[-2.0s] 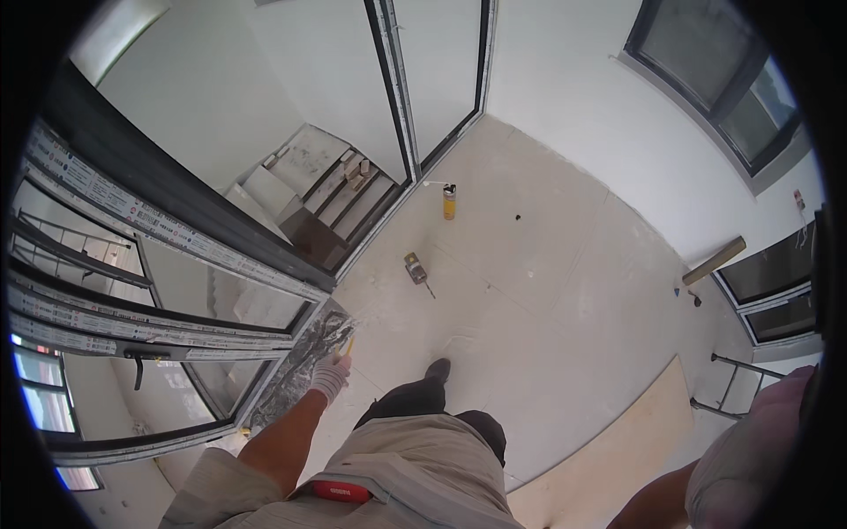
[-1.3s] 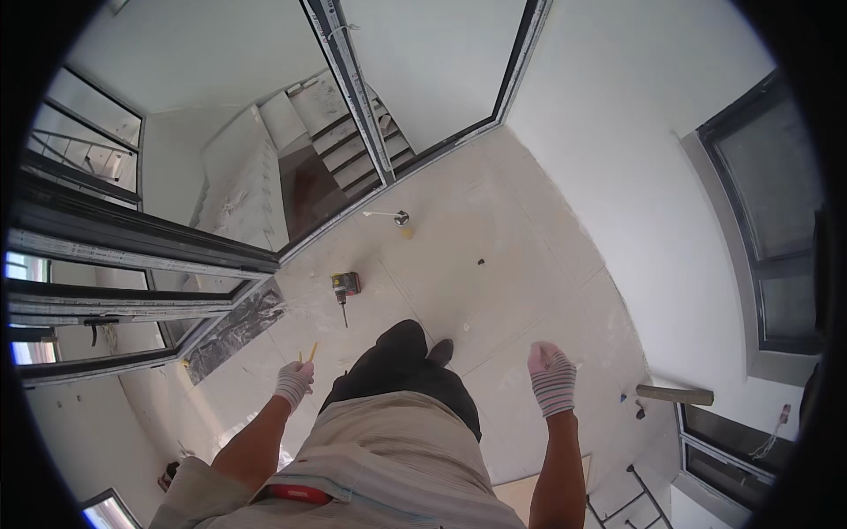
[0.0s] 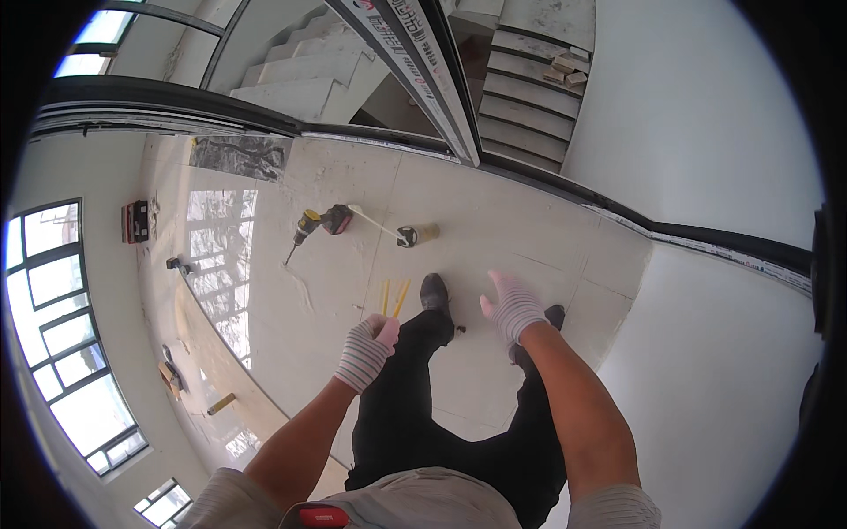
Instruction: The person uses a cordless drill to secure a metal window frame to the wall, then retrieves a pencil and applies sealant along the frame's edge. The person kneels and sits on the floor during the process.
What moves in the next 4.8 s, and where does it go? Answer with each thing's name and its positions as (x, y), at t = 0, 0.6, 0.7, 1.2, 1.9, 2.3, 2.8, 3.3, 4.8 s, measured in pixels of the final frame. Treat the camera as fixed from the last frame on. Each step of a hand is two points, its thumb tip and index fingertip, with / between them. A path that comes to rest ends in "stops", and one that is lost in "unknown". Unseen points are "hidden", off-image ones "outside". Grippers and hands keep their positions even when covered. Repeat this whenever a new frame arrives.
yellow foam sealant can with straw nozzle: (418, 234) (408, 241) (405, 239) (518, 247) (596, 247) (606, 259) (587, 255) (590, 252) (589, 294)
pair of yellow pencils: (393, 303) (447, 249) (462, 248) (521, 232) (537, 223) (541, 228) (545, 226) stops
left hand: (392, 320)/(394, 332) (461, 290)/(454, 285) (474, 289)/(465, 282) (513, 265)/(509, 261) (531, 238)/(521, 240) (530, 239)/(523, 236) (590, 233)/(575, 245) (597, 264)/(589, 256) (613, 273)/(597, 271)
right hand: (483, 299)/(495, 273) (405, 251)/(410, 218) (401, 251)/(402, 227) (510, 248)/(522, 234) (610, 232)/(614, 228) (618, 246)/(629, 240) (612, 233)/(615, 234) (618, 232)/(619, 235) (626, 279)/(636, 251)

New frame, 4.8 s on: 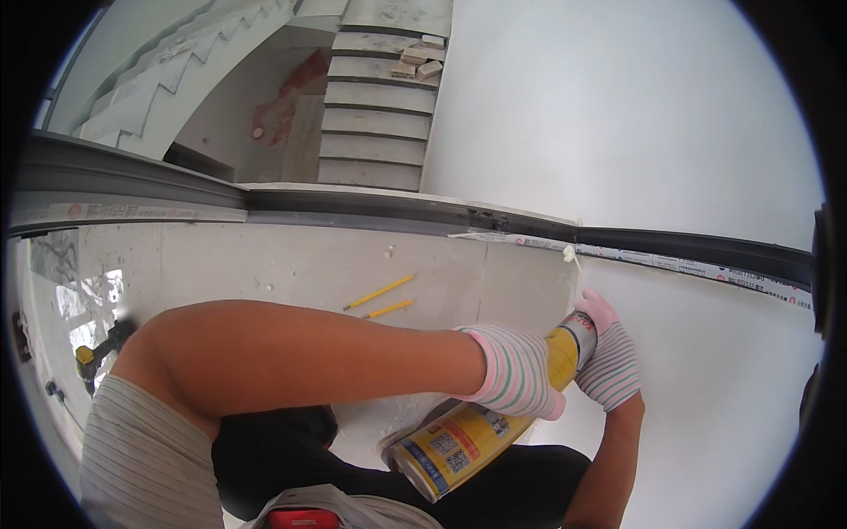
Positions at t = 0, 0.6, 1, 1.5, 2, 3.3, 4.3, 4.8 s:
yellow foam sealant can with straw nozzle: (500, 410) (691, 321) (720, 255) (657, 174) (631, 157) (656, 183) (624, 165) (611, 158)
left hand: (554, 406)/(513, 387) (649, 322)/(648, 309) (688, 319)/(678, 260) (671, 252)/(671, 205) (628, 195)/(602, 157) (520, 189)/(526, 178) (499, 216)/(496, 208) (506, 236)/(503, 226)
right hand: (565, 357)/(580, 308) (585, 319)/(591, 288) (584, 286)/(588, 261) (567, 258)/(561, 226) (565, 232)/(556, 219) (604, 229)/(581, 212) (573, 211)/(559, 210) (566, 205)/(549, 208)

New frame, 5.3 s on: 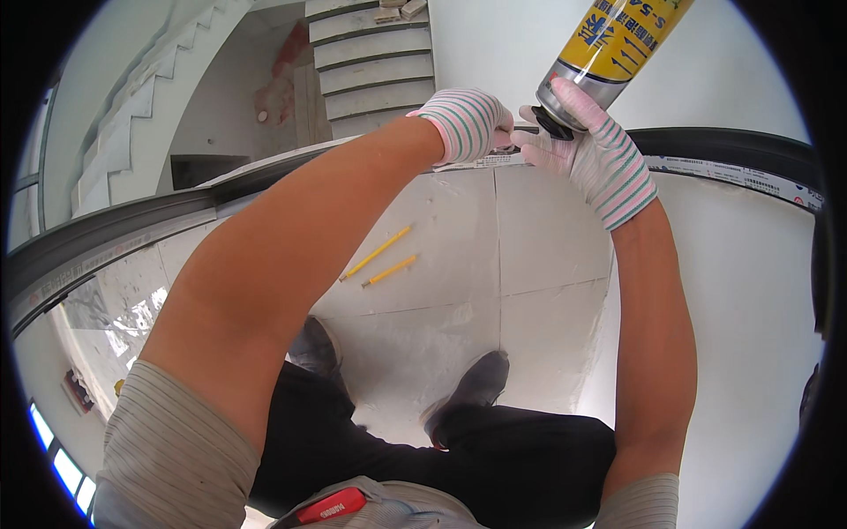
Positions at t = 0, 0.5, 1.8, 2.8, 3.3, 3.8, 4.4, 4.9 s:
yellow foam sealant can with straw nozzle: (613, 40) (593, 46) (595, 14) (602, 10) stops
left hand: (506, 141)/(498, 138) (501, 148)/(493, 142) (376, 75)/(368, 80) (339, 88)/(335, 94) (336, 80)/(332, 87) (333, 80)/(331, 87) (332, 78)/(329, 82) (324, 79)/(322, 86)
right hand: (563, 86)/(543, 98) (545, 101)/(533, 104) (551, 99)/(554, 106) (558, 103)/(558, 108) stops

